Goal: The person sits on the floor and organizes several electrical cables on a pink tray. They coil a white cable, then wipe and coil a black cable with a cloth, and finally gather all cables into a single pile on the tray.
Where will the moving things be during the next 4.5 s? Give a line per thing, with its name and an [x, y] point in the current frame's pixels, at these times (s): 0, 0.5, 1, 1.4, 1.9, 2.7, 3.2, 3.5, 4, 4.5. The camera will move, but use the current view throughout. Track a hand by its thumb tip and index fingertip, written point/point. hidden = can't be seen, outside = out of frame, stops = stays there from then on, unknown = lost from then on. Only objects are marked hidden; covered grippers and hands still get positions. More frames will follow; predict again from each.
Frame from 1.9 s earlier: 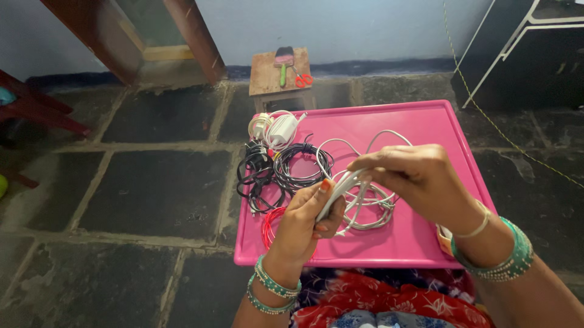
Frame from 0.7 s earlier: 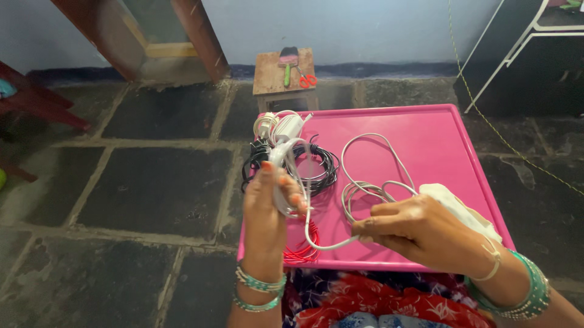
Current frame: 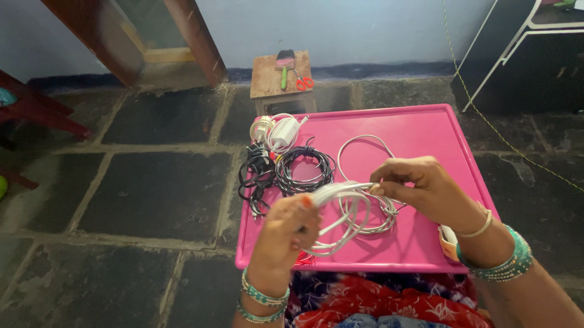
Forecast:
white cable: [336, 214] [244, 189] [333, 185] [354, 221] [204, 193] [345, 193] [370, 232] [372, 234] [348, 211] [357, 204]
left hand: [304, 201]/[314, 218] [184, 186]/[208, 200] [324, 185]/[332, 206] [318, 213]/[329, 221] [138, 209]/[170, 218] [338, 193]/[345, 210] [365, 219]/[363, 218] [378, 229]/[354, 188] [341, 186]/[334, 200] [350, 187]/[341, 192]
right hand: [376, 189]/[373, 185] [381, 213]/[371, 202] [334, 219]/[331, 200] [370, 191]/[365, 186] [402, 181]/[395, 170] [352, 219]/[349, 207] [371, 198]/[360, 184] [367, 190]/[355, 189] [378, 220]/[357, 208] [353, 223]/[353, 211]

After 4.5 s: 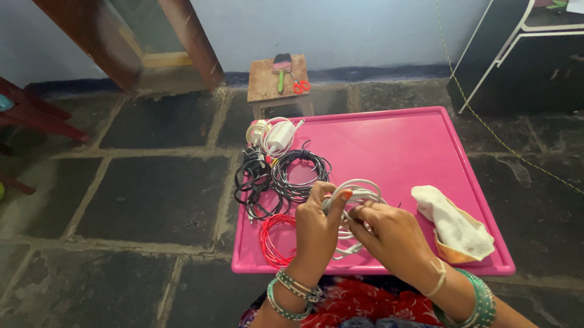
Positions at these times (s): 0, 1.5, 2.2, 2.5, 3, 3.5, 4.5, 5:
white cable: [354, 208] [373, 231] [375, 219] [379, 217] [361, 209] [356, 213] [375, 228] [382, 223]
left hand: [347, 191]/[338, 196] [370, 227]/[359, 209] [379, 219]/[376, 219] [361, 216]/[376, 230] [334, 203]/[350, 212] [330, 196]/[345, 215] [366, 242]/[361, 237] [376, 234]/[364, 211]
right hand: [351, 226]/[350, 215] [365, 202]/[366, 193] [386, 169]/[384, 173] [396, 165]/[391, 171] [389, 178]/[394, 177] [357, 227]/[356, 214] [366, 209]/[359, 209] [374, 214]/[365, 216]

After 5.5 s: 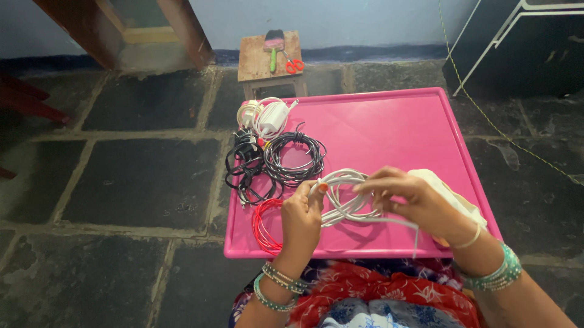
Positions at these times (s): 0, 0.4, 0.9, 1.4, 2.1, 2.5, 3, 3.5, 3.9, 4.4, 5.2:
white cable: [347, 199] [354, 197] [369, 206] [363, 222] [371, 209] [372, 210] [345, 194] [353, 194] [354, 191] [358, 200] [364, 201]
left hand: [324, 183]/[324, 188] [346, 195]/[346, 191] [352, 200]/[353, 199] [342, 194]/[351, 208] [363, 218]/[355, 207] [362, 216]/[356, 190] [337, 185]/[332, 186] [348, 193]/[338, 178] [344, 193]/[332, 175] [354, 209]/[343, 192] [360, 204]/[349, 188]
right hand: [375, 211]/[356, 195] [354, 219]/[345, 211] [370, 177]/[362, 168] [364, 222]/[358, 212] [360, 188]/[358, 196] [364, 183]/[366, 185] [356, 219]/[349, 191] [360, 222]/[355, 214] [359, 228]/[348, 215] [383, 203]/[377, 196] [369, 173]/[368, 155]

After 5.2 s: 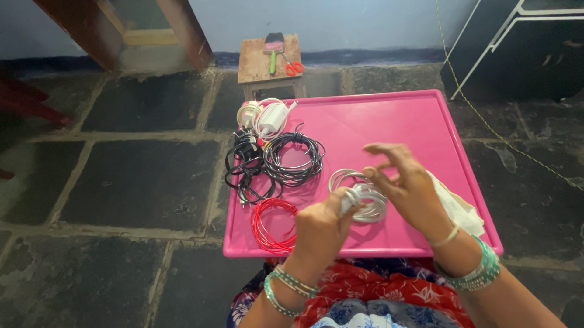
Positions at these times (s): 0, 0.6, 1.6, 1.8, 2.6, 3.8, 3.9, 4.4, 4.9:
white cable: [363, 201] [353, 197] [351, 197] [354, 197] [363, 208] [372, 204] [372, 204] [371, 207] [369, 212]
left hand: [359, 204]/[348, 189] [348, 194]/[337, 187] [351, 202]/[337, 189] [355, 203]/[342, 189] [350, 192]/[358, 193] [360, 193]/[363, 196] [361, 197]/[361, 199] [361, 199]/[361, 199] [357, 198]/[359, 201]
right hand: [368, 173]/[367, 155] [358, 221]/[351, 214] [405, 186]/[413, 177] [371, 199]/[371, 182] [380, 202]/[378, 192] [390, 197]/[390, 185] [391, 196]/[390, 185] [389, 202]/[386, 189] [379, 210]/[375, 199]

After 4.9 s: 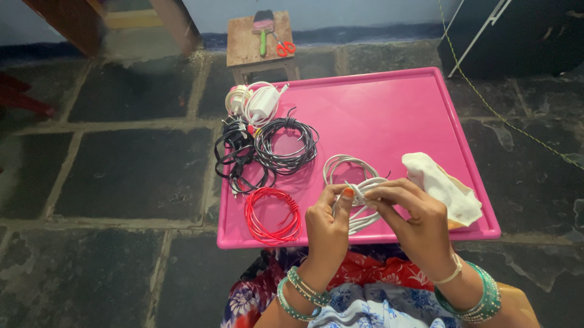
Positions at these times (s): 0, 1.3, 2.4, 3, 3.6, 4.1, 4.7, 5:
white cable: [363, 204] [369, 210] [373, 228] [370, 235] [348, 207] [365, 211] [371, 210] [375, 212]
left hand: [350, 190]/[353, 192] [363, 204]/[363, 199] [378, 229]/[369, 208] [370, 232]/[367, 209] [364, 212]/[360, 192] [379, 217]/[369, 184] [382, 211]/[369, 189] [386, 216]/[368, 197]
right hand: [373, 202]/[369, 190] [375, 220]/[368, 193] [379, 216]/[378, 202] [378, 222]/[376, 206] [369, 204]/[368, 193] [374, 201]/[369, 189] [380, 193]/[378, 183] [376, 191]/[372, 181]

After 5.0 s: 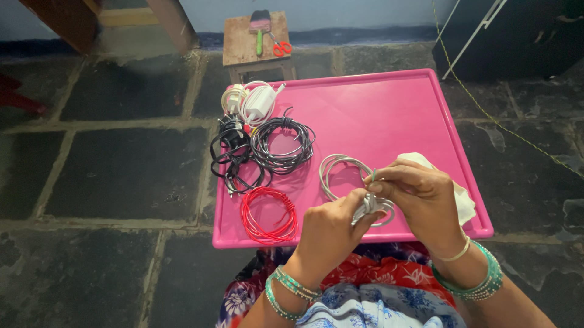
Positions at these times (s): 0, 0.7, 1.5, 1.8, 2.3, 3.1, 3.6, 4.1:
white cable: [372, 210] [371, 223] [364, 203] [377, 200] [367, 209] [352, 173] [319, 101] [309, 105]
left hand: [383, 214]/[365, 195] [360, 194]/[363, 201] [377, 201]/[373, 177] [384, 202]/[375, 175] [366, 201]/[358, 197] [345, 152]/[340, 158] [252, 152]/[250, 143] [253, 165]/[253, 156]
right hand: [373, 189]/[369, 179] [369, 187]/[365, 187] [368, 189]/[366, 182] [376, 179]/[375, 176] [377, 191]/[355, 172] [365, 156]/[353, 136] [338, 83]/[332, 79] [350, 144]/[337, 125]

